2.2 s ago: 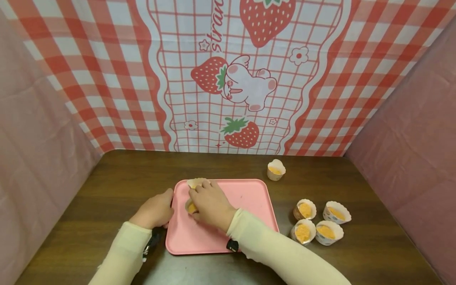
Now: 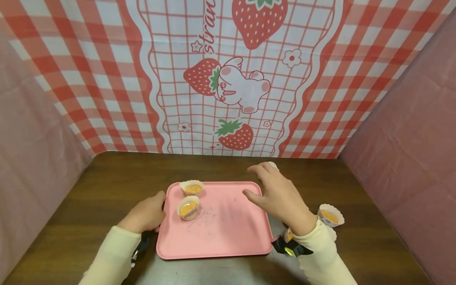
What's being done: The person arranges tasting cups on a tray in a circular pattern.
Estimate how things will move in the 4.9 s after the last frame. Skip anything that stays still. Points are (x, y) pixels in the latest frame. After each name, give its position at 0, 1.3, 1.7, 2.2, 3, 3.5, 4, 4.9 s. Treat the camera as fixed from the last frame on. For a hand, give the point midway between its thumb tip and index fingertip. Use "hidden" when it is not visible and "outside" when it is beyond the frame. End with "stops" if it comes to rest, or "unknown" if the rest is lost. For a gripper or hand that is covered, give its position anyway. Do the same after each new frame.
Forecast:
right hand: (250, 181) (250, 183) (251, 184) (252, 184) (251, 185) (251, 185) (252, 184) (261, 176)

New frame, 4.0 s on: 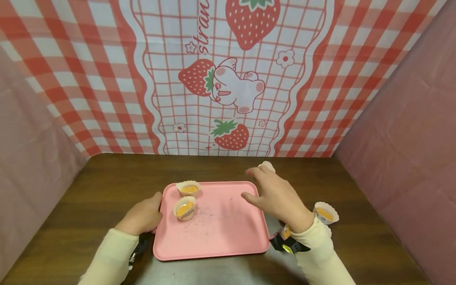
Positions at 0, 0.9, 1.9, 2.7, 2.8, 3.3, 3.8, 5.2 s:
cream petal-edged cup with orange filling: (266, 168) hidden (264, 171) (263, 168) (263, 164) (255, 163) (246, 165) (214, 184)
right hand: (248, 183) (257, 176) (267, 167) (265, 164) (264, 161) (257, 163) (248, 164) (213, 185)

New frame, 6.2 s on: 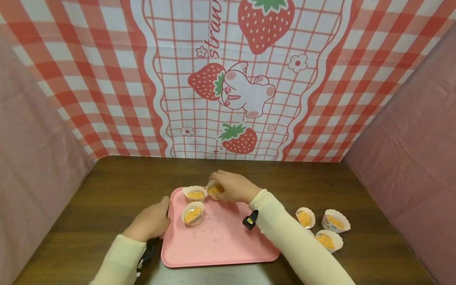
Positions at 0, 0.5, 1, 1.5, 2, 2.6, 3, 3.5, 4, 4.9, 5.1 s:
right hand: (215, 190) (216, 190) (228, 184) (252, 188) (269, 182) (269, 187) (268, 187) (271, 188) (272, 186) (293, 188) (296, 197)

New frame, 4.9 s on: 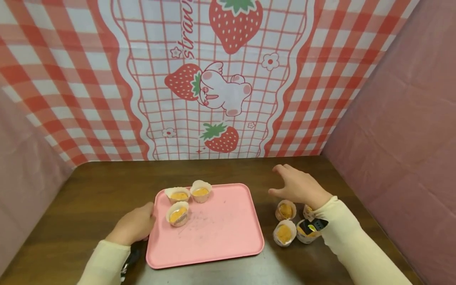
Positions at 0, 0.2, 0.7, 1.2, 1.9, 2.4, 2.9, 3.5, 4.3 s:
brownish paper cup with orange filling: (286, 211) (286, 211) (285, 211) (282, 206) (253, 177) (237, 178) (237, 176) (232, 181) (222, 197)
right hand: (274, 182) (277, 190) (283, 209) (284, 203) (253, 176) (239, 175) (239, 174) (231, 179) (221, 196)

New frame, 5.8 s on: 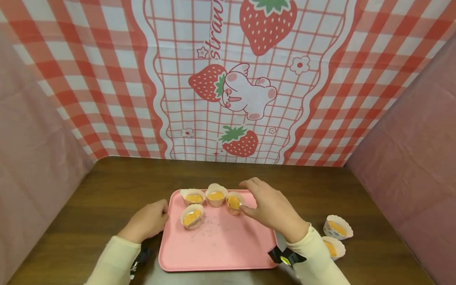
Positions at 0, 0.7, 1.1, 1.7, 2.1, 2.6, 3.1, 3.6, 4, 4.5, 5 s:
white patterned cup with orange filling: (338, 228) (338, 228) (338, 228) (338, 228) (338, 228) (338, 228) (338, 227) (328, 212) (316, 195) (291, 186) (266, 188)
right hand: (244, 196) (245, 196) (245, 197) (250, 195) (276, 189) (327, 199) (332, 222) (327, 207) (315, 191) (290, 184) (266, 186)

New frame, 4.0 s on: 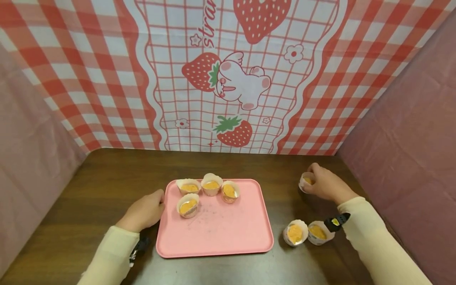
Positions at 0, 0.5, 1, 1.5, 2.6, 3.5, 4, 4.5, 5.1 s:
white patterned cup with orange filling: (309, 183) (285, 175) (261, 177) (254, 176) (243, 192) (238, 209) (236, 210) (233, 209) (232, 208)
right hand: (307, 179) (284, 173) (260, 175) (253, 175) (243, 191) (241, 209) (239, 208) (235, 206) (234, 195)

